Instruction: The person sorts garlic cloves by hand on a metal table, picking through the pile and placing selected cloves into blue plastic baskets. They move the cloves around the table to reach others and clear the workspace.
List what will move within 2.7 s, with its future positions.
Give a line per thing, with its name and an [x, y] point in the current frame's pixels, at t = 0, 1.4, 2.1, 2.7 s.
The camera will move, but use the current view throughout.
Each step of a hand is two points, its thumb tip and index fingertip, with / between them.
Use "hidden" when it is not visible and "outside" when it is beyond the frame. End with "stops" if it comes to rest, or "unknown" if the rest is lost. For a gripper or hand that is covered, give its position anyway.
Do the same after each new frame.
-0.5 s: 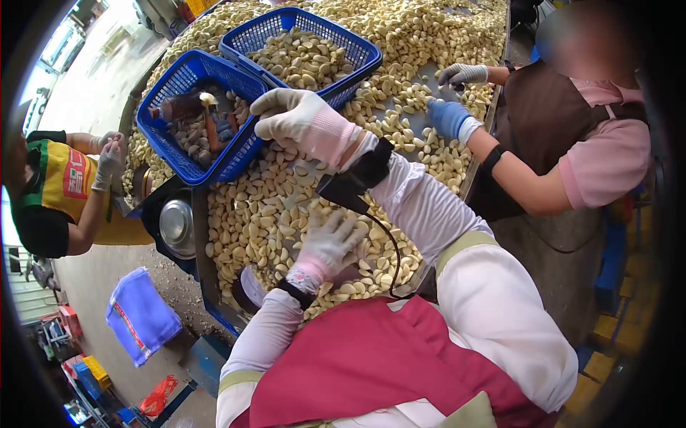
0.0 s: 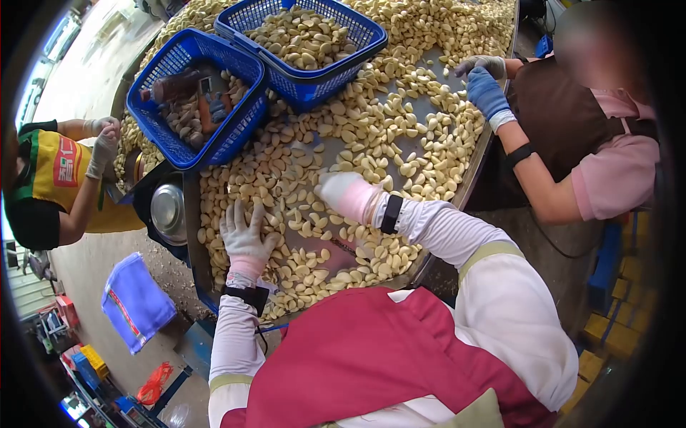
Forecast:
loose pile of garlic cloves: [295, 219] [284, 211] [281, 218] [277, 218]
left hand: [274, 237]/[259, 204] [267, 193]/[267, 190] [269, 204]/[268, 201] [241, 212]/[220, 194]
right hand: [337, 198]/[328, 192] [286, 176]/[281, 173] [300, 203]/[298, 195] [303, 163]/[302, 161]

